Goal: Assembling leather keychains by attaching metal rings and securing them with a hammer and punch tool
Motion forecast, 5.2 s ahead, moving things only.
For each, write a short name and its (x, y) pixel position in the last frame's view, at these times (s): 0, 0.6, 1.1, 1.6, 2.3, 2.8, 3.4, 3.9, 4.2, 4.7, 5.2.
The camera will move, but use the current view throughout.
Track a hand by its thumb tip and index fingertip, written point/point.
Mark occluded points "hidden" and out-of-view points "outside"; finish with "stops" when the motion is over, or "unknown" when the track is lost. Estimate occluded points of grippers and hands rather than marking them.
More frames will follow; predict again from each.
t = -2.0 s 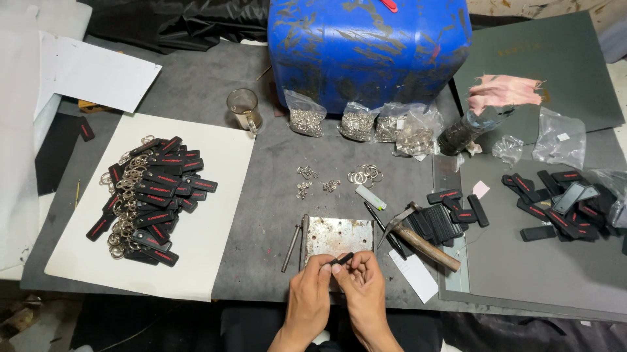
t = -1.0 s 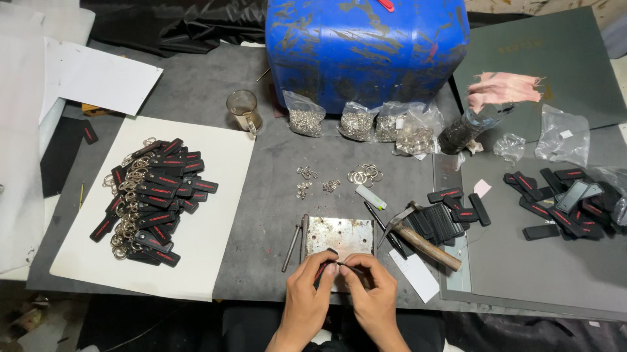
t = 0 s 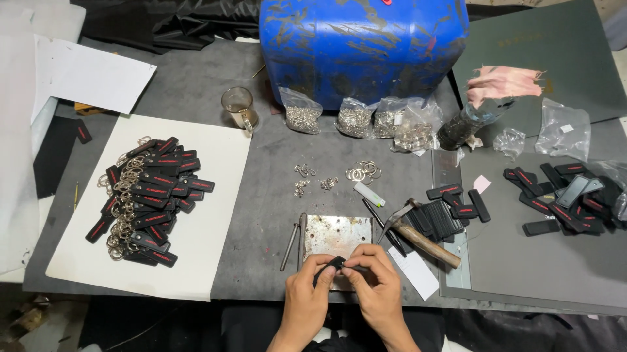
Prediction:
black leather key tag with red stripe: (331, 266) (338, 267) (334, 266) (327, 266) (329, 272) (335, 261) (329, 255) (331, 256) (334, 253) stops
left hand: (333, 267)/(336, 263) (332, 271)/(338, 270) (333, 269)/(338, 270) (328, 266)/(331, 264) (332, 272)/(335, 272) (332, 267)/(336, 259) (328, 253)/(331, 250) (329, 253)/(328, 251) (330, 251)/(328, 253) (328, 247)/(329, 254) (332, 249)/(332, 248)
right hand: (345, 267)/(345, 266) (343, 270)/(346, 259) (340, 268)/(343, 257) (342, 270)/(342, 258) (345, 265)/(345, 270) (348, 262)/(348, 260) (341, 254)/(342, 252) (341, 253)/(343, 253) (342, 252)/(347, 253) (349, 254)/(346, 259) (343, 251)/(348, 259)

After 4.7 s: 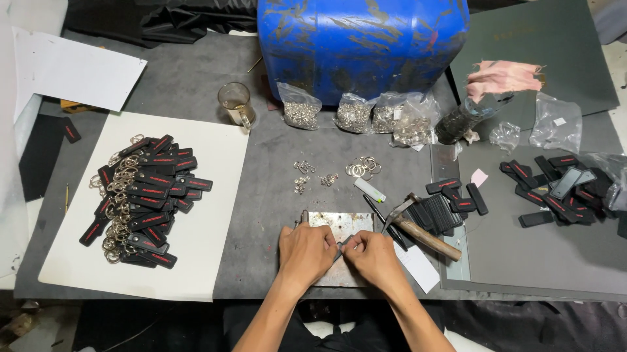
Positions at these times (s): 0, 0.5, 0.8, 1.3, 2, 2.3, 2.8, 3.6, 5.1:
black leather key tag with red stripe: (340, 248) (340, 248) (336, 248) (339, 264) (305, 246) (301, 232) (302, 228) (288, 231) (302, 242)
metal key ring: hidden hidden hidden hidden hidden hidden (311, 208) (297, 216) (312, 231)
left hand: (330, 242)/(331, 249) (334, 244)/(334, 243) (335, 252)/(337, 248) (342, 264)/(348, 262) (308, 247)/(313, 252) (300, 236)/(307, 241) (301, 229)/(307, 229) (287, 229)/(294, 231) (301, 243)/(307, 247)
right hand: (351, 249)/(349, 254) (345, 246)/(350, 253) (347, 248)/(347, 244) (354, 258)/(351, 254) (361, 206)/(358, 204) (357, 177)/(357, 169) (322, 209)/(321, 201) (316, 164)/(317, 166) (321, 222)/(313, 224)

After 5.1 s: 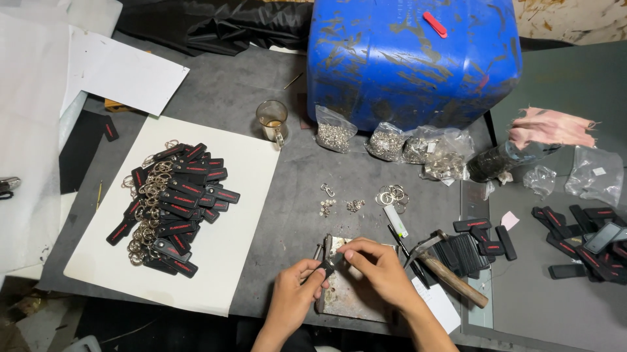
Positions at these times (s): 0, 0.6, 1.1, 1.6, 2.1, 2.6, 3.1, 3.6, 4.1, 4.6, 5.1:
black leather key tag with red stripe: (323, 270) (337, 284) (344, 299) (349, 294) (358, 280) stops
metal key ring: (334, 260) hidden hidden (380, 291) hidden hidden hidden (373, 280) stops
left hand: (322, 271)/(328, 275) (340, 284)/(345, 291) (355, 300)/(359, 300) (354, 294)/(359, 298) (354, 279)/(350, 270) (352, 279)/(342, 272) (351, 279)/(344, 276) (356, 279)/(346, 275) stops
right hand: (346, 253)/(337, 254) (349, 283)/(349, 282) (361, 297)/(357, 295) (366, 290)/(362, 288) (368, 278)/(364, 277) (368, 279)/(366, 276) (367, 279)/(367, 275) (350, 220)/(349, 216) (335, 202)/(337, 200) (378, 244)/(375, 245) (380, 285)/(376, 281)

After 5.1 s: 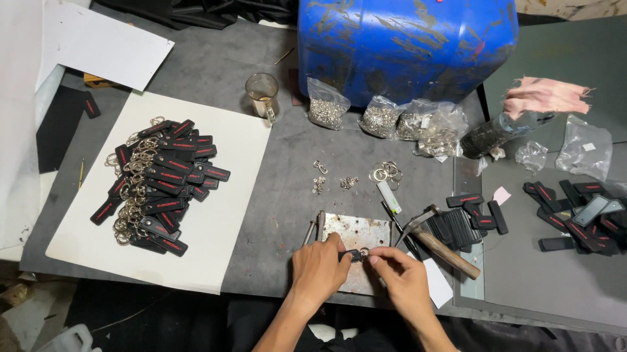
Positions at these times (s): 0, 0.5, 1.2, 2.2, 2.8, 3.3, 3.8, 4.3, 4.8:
black leather key tag with red stripe: (349, 255) (345, 257) (341, 257) (348, 262) (359, 276) (362, 273) (352, 268) (366, 268) (369, 270)
metal key ring: (364, 252) hidden hidden hidden (369, 260) stops
steel punch rod: (309, 233) (309, 233) (309, 233) (309, 233) (309, 233) (309, 233) (307, 229) (353, 250) (363, 254)
left hand: (349, 253)/(338, 251) (347, 255)/(339, 251) (346, 255)/(339, 252) (345, 256)/(339, 253) (352, 268)/(349, 255) (352, 266)/(353, 251) (296, 237)/(297, 240) (354, 248)/(354, 248) (351, 250)/(360, 249)
right hand: (372, 259)/(368, 256) (359, 255)/(358, 254) (356, 257)/(355, 257) (356, 257)/(365, 243) (370, 269)/(369, 259) (359, 270)/(361, 250) (359, 266)/(359, 253) (358, 261)/(359, 246) (360, 261)/(360, 247)

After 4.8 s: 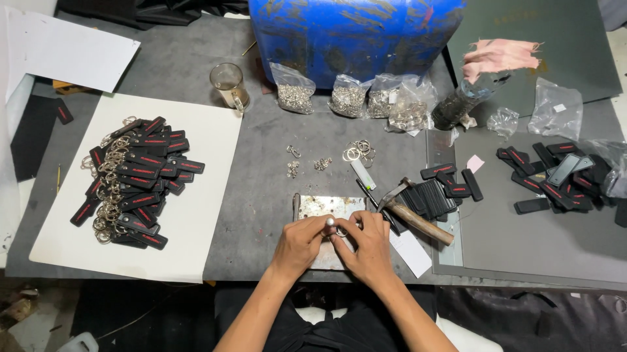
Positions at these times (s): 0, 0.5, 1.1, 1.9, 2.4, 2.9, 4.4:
black leather key tag with red stripe: (326, 233) (314, 233) (314, 233) (314, 233) (314, 233) (314, 233) (321, 265)
metal key ring: (342, 232) (339, 227) (339, 227) (339, 227) (339, 227) (339, 227) (344, 260)
small metal clasp: hidden (346, 229) (346, 229) (346, 229) (346, 229) (346, 229) (344, 256)
steel punch rod: (330, 224) (331, 220) (334, 222) (335, 222) (316, 213) (285, 202) (276, 217)
wooden-handled hammer: (412, 217) (413, 215) (466, 245) (371, 268) (425, 229) (423, 210) (421, 209)
left hand: (323, 224)/(331, 222) (328, 222)/(330, 228) (324, 223)/(333, 226) (324, 222)/(333, 218) (323, 219)/(325, 216) (281, 209)/(276, 201) (334, 266)/(338, 261)
right hand: (334, 235)/(334, 221) (430, 232)/(433, 218) (444, 260)/(445, 278) (369, 292)/(382, 295) (417, 248)/(430, 246) (421, 230)/(437, 212) (349, 254)/(344, 255)

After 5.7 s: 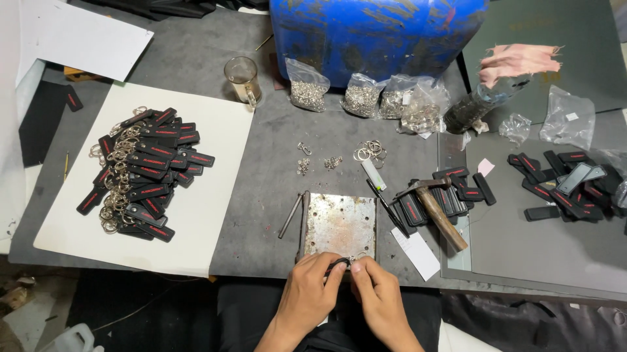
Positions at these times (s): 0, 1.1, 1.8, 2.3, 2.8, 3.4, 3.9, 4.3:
black leather key tag with red stripe: (338, 264) (337, 278) (340, 269) (342, 279) (340, 276) (325, 262) (280, 259) (231, 231)
metal key ring: (351, 262) (356, 274) (355, 266) (354, 277) (357, 270) (339, 248) (267, 234) (211, 228)
small metal clasp: (354, 259) (360, 266) (360, 261) (354, 272) (361, 261) (348, 242) (253, 231) (196, 228)
left hand: (342, 266)/(340, 264) (345, 279)/(350, 282) (343, 271)/(345, 268) (348, 278)/(351, 279) (347, 275)/(353, 272) (332, 257)/(338, 258) (263, 234)/(278, 233) (204, 227)/(206, 220)
right hand: (356, 264)/(356, 284) (361, 262)/(354, 263) (367, 262)/(363, 248) (359, 269)/(353, 268) (366, 262)/(352, 251) (370, 242)/(351, 238) (291, 264)/(293, 273) (251, 227)/(246, 229)

